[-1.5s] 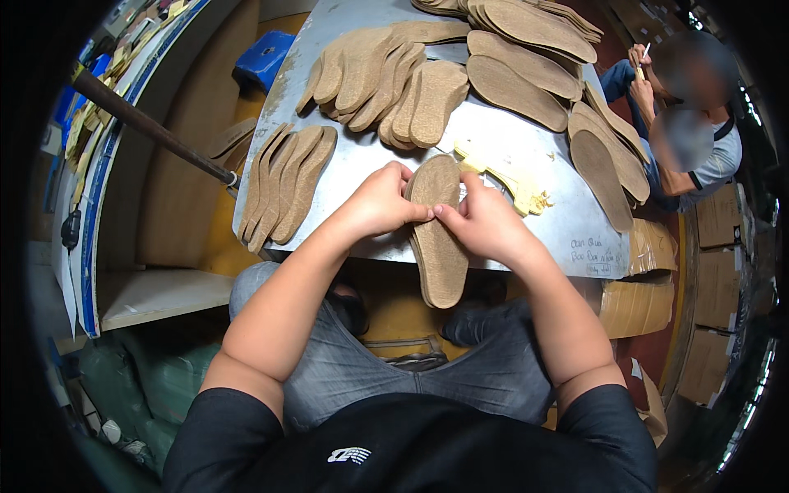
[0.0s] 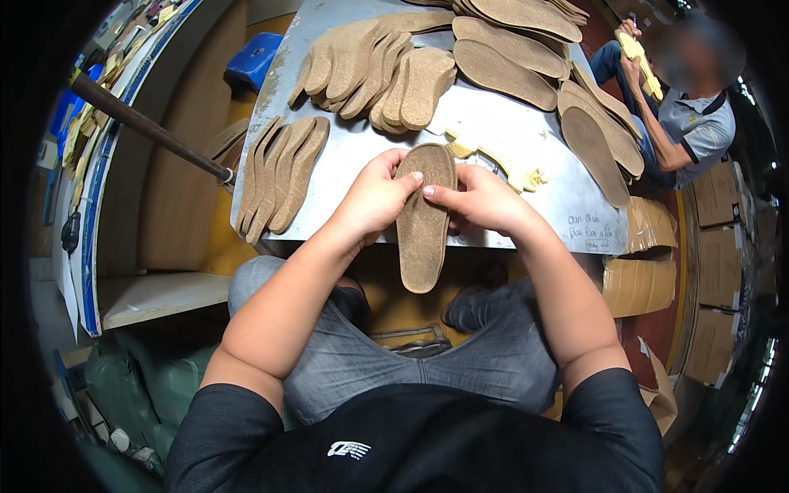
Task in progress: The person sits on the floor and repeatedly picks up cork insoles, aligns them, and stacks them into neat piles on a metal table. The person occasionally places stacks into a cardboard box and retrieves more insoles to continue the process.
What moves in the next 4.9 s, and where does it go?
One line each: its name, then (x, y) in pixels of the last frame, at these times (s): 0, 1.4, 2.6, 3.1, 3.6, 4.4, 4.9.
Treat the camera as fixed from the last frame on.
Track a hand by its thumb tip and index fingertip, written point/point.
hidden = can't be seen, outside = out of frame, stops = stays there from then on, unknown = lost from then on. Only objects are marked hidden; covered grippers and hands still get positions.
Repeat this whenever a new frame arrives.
thin stack of cork insoles: (424, 218) (524, 229) stops
stack of cork insoles: (423, 88) (423, 88) (416, 81) (412, 75) (421, 84) (416, 134) (403, 140)
left hand: (420, 173)/(424, 163) (406, 123)/(398, 124) (354, 84)/(371, 84) (349, 86)/(364, 88) (382, 92)/(402, 95) (392, 106)/(423, 111) (382, 108)/(405, 103)
right hand: (424, 191)/(431, 194) (447, 126)/(478, 92) (366, 76)/(416, 42) (377, 61)/(412, 28) (409, 111)/(422, 68) (395, 202)/(439, 110) (383, 216)/(422, 123)

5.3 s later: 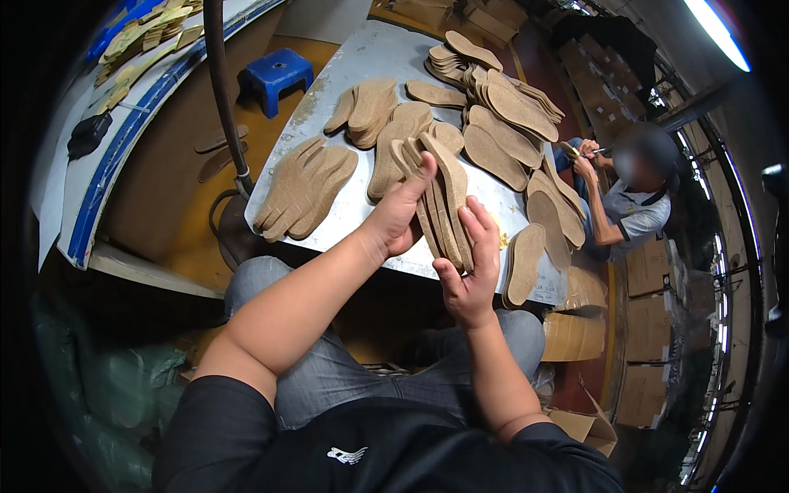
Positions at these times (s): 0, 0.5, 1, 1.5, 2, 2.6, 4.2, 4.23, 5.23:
stack of cork insoles: (439, 201) (434, 184) (434, 191) (430, 192) (434, 195) (435, 198) (390, 140) (388, 137) (396, 148)
left hand: (418, 152)/(458, 173) (451, 179)/(461, 177) (430, 158)/(452, 167) (429, 155)/(453, 175) (439, 165)/(457, 175) (449, 174)/(461, 179) (377, 136)/(404, 142) (372, 132)/(399, 139) (393, 150)/(409, 165)
right hand: (424, 261)/(461, 209) (429, 238)/(463, 216) (453, 248)/(471, 223) (435, 245)/(455, 225) (437, 249)/(458, 224) (448, 253)/(467, 224) (397, 207)/(409, 164) (394, 204)/(404, 158) (502, 59)/(504, 67)

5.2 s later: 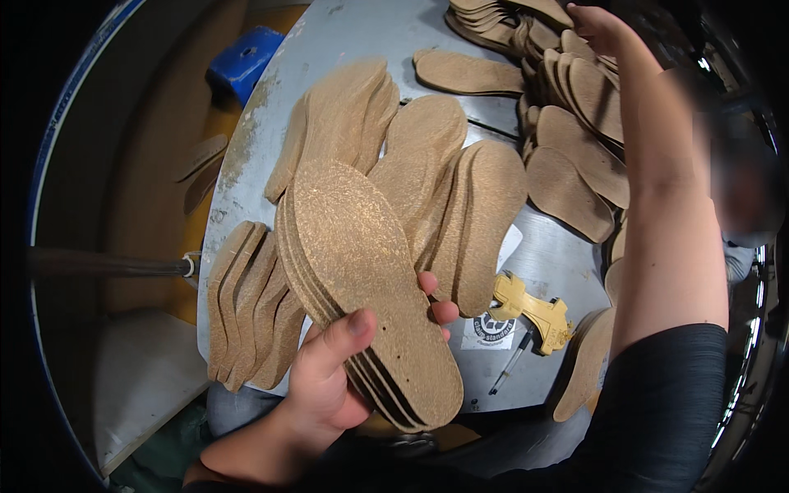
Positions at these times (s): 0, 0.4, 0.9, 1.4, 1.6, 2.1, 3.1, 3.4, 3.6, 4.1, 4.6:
stack of cork insoles: (367, 293) (341, 267) (355, 282) (358, 297) (371, 293) (372, 280) (446, 342) (462, 363) (471, 373) (483, 354) (500, 359)
stack of cork insoles: (542, 9) outside outside outside outside outside (511, 427) (515, 388) (520, 390) (542, 402) (556, 410)
left hand: (357, 310)/(414, 270) (341, 318)/(389, 253) (369, 347)/(401, 267) (385, 353)/(422, 290) (388, 346)/(424, 273) (352, 304)/(423, 234) (475, 381)/(474, 292) (436, 389)/(491, 306) (452, 415)/(482, 300) (463, 385)/(491, 304) (480, 410)/(501, 324)
right hand: (561, 6)/(563, 17) (550, 4)/(555, 17) (532, 5)/(543, 15) (530, 25)/(561, 13) (540, 12)/outside (555, 315)/(528, 224) (504, 333)/(483, 275) (525, 334)/(486, 314) (536, 338)/(496, 333) (545, 338)/(513, 298) (566, 326)/(532, 310)

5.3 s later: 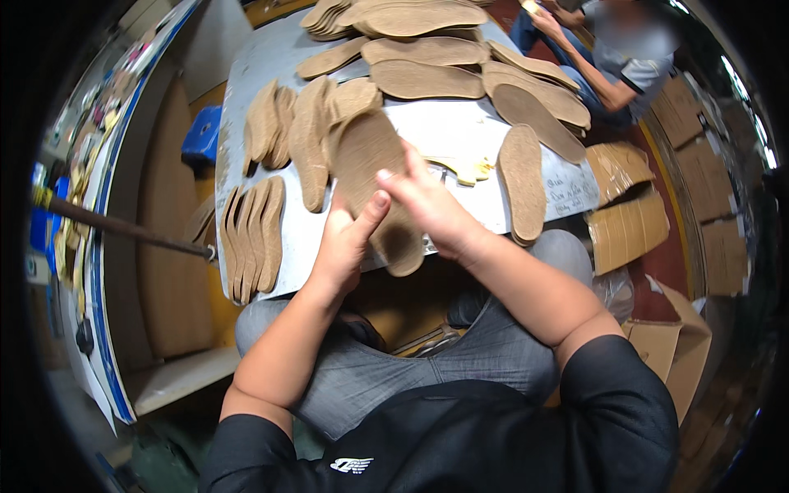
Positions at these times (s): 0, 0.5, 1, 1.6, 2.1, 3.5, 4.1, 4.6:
stack of cork insoles: (374, 189) (367, 206) (360, 201) (365, 203) (372, 204) (388, 209) (396, 198) (388, 215)
stack of cork insoles: (383, 187) (389, 208) (382, 203) (384, 205) (393, 207) (372, 198) (381, 186) (377, 204)
left hand: (375, 189)/(371, 167) (346, 176)/(381, 177) (336, 168)/(374, 168) (350, 173)/(383, 179) (359, 172)/(392, 182) (387, 187)/(405, 178) (386, 177)/(387, 178) (392, 184)/(395, 180)
right hand: (381, 168)/(389, 139) (407, 144)/(398, 143) (499, 161)/(494, 159) (504, 147)/(507, 145) (502, 144)/(499, 129) (401, 191)/(395, 181) (396, 231)/(412, 226) (369, 243)/(379, 183)

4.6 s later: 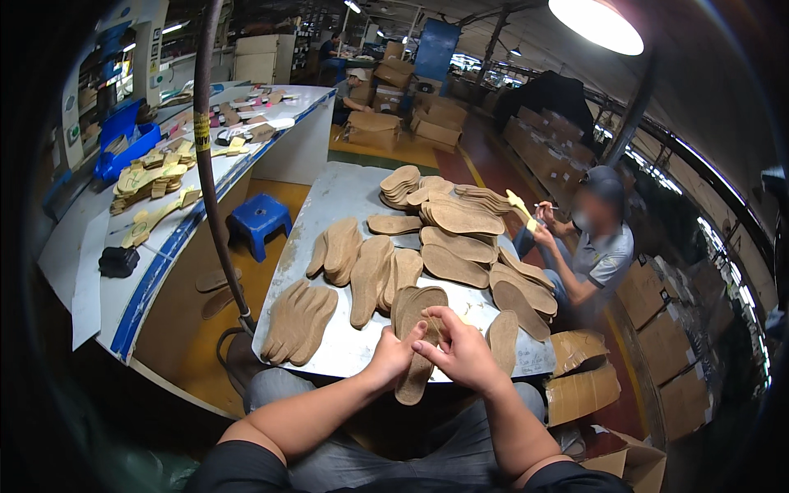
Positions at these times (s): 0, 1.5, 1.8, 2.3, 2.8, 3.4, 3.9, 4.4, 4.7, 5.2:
stack of cork insoles: (418, 341) (429, 347) (429, 354) (446, 353) (394, 323) (407, 348) (447, 367) (669, 445) (607, 485) outside
stack of cork insoles: (413, 333) (433, 361) (434, 369) (442, 369) (403, 331) (416, 359) (448, 358) (671, 433) (603, 484) outside
thin rubber band: (423, 333) (456, 325) (441, 339) (420, 342) (397, 327) (411, 352) hidden hidden hidden hidden
left hand: (425, 324)/(418, 326) (420, 367)/(435, 325) (416, 369)/(442, 334) (429, 371)/(438, 322) (397, 300)/(403, 313) (406, 318)/(413, 328) (419, 339)/(436, 340) (398, 332)/(409, 309) (382, 295)/(383, 284) (340, 292)/(339, 285)
right hand: (413, 349)/(426, 317) (473, 306)/(472, 311) (455, 323)/(452, 328) (460, 323)/(456, 321) (441, 354)/(433, 347) (483, 365)/(476, 368) (437, 370)/(447, 357) (657, 455)/(663, 446) (596, 492)/(615, 482) outside

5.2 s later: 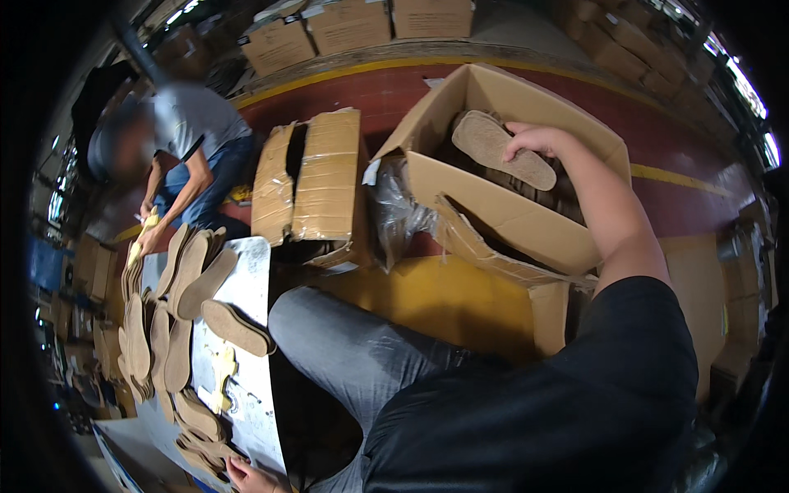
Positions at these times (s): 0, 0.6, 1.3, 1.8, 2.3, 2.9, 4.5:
stack of cork insoles: (502, 150) (529, 216) hidden hidden hidden hidden hidden
stack of cork insoles: (499, 160) (524, 217) hidden hidden hidden hidden hidden
stack of cork insoles: (199, 415) (199, 415) (199, 415) (199, 415) (199, 415) (201, 408) (190, 428)
left hand: (229, 461)/(225, 458) (230, 464)/(224, 463) (203, 459)/(200, 456) (196, 465)/(197, 459) (216, 436)/(205, 446) (209, 445)/(197, 448) (203, 438)/(191, 436)
right hand: (507, 161)/(500, 136) (548, 223)/(542, 216) (561, 181)/(555, 182) (412, 117)/(402, 83) (199, 418)/(181, 375) (196, 412)/(185, 374) (187, 410)/(188, 412)

